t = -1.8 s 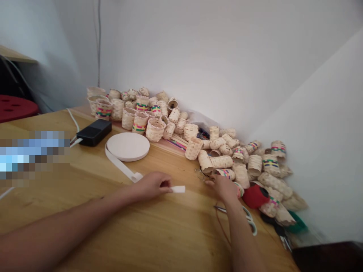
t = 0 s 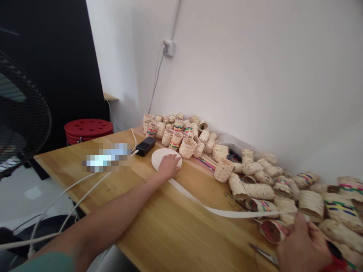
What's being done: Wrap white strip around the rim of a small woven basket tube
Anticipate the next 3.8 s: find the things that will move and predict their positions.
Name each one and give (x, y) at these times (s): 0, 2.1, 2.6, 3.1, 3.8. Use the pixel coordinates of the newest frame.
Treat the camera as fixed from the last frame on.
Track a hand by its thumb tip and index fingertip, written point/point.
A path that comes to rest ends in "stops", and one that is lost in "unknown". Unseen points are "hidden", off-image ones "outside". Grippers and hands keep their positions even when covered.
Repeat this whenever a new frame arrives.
white strip: (233, 214) (217, 236) (224, 238) (212, 256) (212, 250)
small woven basket tube: (223, 170) (223, 170) (223, 170) (223, 170) (202, 202)
left hand: (180, 167)/(180, 159) outside (174, 172)/(178, 170) (227, 171)/(222, 154) (198, 215)/(210, 183)

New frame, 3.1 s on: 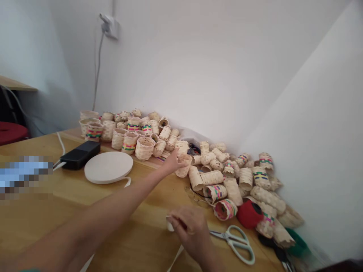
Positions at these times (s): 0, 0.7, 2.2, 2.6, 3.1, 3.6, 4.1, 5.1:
white strip: (177, 255) (175, 257) (170, 266) outside outside outside (178, 245) (174, 255)
small woven basket tube: (183, 165) (157, 210) (158, 213) (157, 209) (155, 208) (156, 208) (154, 214) (154, 216)
left hand: (186, 166)/(181, 150) (151, 226)/(165, 184) (151, 211)/(162, 193) (155, 203)/(163, 184) (156, 199)/(164, 183) (155, 202)/(163, 184) (152, 200)/(163, 189) (153, 198)/(165, 189)
right hand: (171, 216)/(168, 219) (184, 202)/(181, 202) (179, 202)/(174, 198) (170, 208)/(165, 206) (172, 209)/(165, 204) (172, 210)/(166, 207) (183, 203)/(177, 200) (178, 205)/(173, 204)

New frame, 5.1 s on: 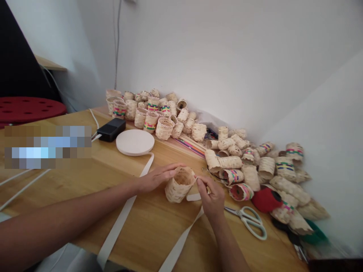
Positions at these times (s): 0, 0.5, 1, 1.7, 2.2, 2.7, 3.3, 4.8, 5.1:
white strip: (196, 218) (197, 216) (202, 211) (200, 207) (176, 204) (180, 182) (181, 176) (184, 185) (186, 178)
small woven basket tube: (180, 185) (180, 184) (181, 166) (182, 172) stops
left hand: (177, 171)/(186, 166) (178, 188)/(184, 164) (179, 176)/(179, 151) (195, 182)/(190, 185) (195, 186)/(187, 190) (169, 181)/(164, 186) (171, 173)/(168, 170) (183, 194)/(184, 186) (178, 178)/(174, 181)
right hand: (200, 180)/(194, 179) (200, 183)/(194, 182) (208, 181)/(206, 182) (212, 189)/(213, 177) (200, 188)/(197, 174) (200, 186)/(199, 183) (195, 171)/(193, 162) (195, 185)/(193, 185) (199, 181)/(199, 180)

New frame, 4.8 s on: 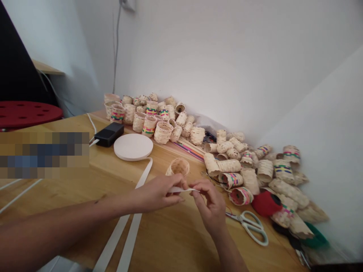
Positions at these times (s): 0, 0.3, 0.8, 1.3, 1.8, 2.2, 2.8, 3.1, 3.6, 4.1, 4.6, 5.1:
white strip: (184, 191) (186, 184) (179, 177) (177, 178) (178, 185) (178, 194) (185, 210) (185, 217) (173, 232) (169, 237) (162, 230) (185, 190)
small woven basket tube: (178, 169) (178, 169) (178, 169) (178, 169) (181, 186) (183, 195) (181, 223) (182, 222) (173, 228) (169, 227) (169, 222) (190, 199)
left hand: (183, 200)/(184, 192) (178, 184)/(173, 187) (163, 173)/(159, 174) (164, 171)/(162, 173) (168, 177)/(165, 178) (169, 181)/(167, 183) (175, 196)/(173, 197) (175, 191)/(174, 195) (178, 187)/(178, 191) (179, 184)/(177, 187) (182, 188)/(178, 192) (180, 172)/(185, 165)
right hand: (195, 191)/(193, 191) (199, 186)/(199, 186) (196, 180)/(195, 182) (193, 178)/(193, 180) (192, 180)/(192, 181) (192, 187)/(191, 178) (202, 201)/(184, 189) (201, 204)/(186, 190) (194, 218)/(181, 197) (185, 226)/(178, 177) (179, 217)/(171, 196) (199, 188)/(191, 179)

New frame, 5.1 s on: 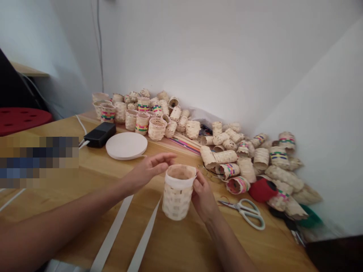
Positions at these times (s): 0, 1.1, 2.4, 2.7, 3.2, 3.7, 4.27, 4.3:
white strip: (179, 184) (169, 177) (181, 191) (181, 192) (182, 189) (185, 191) (187, 199) (187, 199)
small woven basket tube: (179, 193) (170, 176) (169, 166) (169, 168) (170, 171) (172, 166) (174, 169) (174, 169)
left hand: (172, 166)/(179, 159) (178, 184)/(176, 159) (177, 176)/(171, 153) (178, 179)/(173, 154) (175, 177)/(173, 150) (175, 175)/(173, 152) (179, 178)/(175, 155) (178, 178)/(175, 155)
right hand: (193, 181)/(186, 172) (189, 179)/(190, 173) (182, 184)/(177, 181) (182, 185)/(176, 179) (184, 183)/(178, 177) (184, 181)/(180, 177) (183, 179)/(181, 182) (183, 178)/(181, 182)

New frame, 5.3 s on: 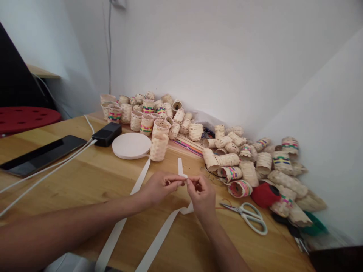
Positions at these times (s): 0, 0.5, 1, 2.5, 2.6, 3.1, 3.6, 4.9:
white strip: (184, 178) (181, 170) (175, 188) (166, 198) (167, 197) (167, 196) (166, 199) (161, 201)
white-handled scissors: (246, 215) (246, 215) hidden hidden hidden (195, 221) (196, 218) (187, 211)
left hand: (182, 183)/(187, 183) (181, 177)/(184, 176) (175, 169)/(172, 174) (176, 169)/(172, 171) (177, 168)/(173, 170) (178, 169)/(176, 173) (180, 177)/(177, 181) (176, 188)/(166, 188)
right hand: (189, 180)/(187, 183) (184, 186)/(178, 173) (207, 178)/(201, 171) unknown

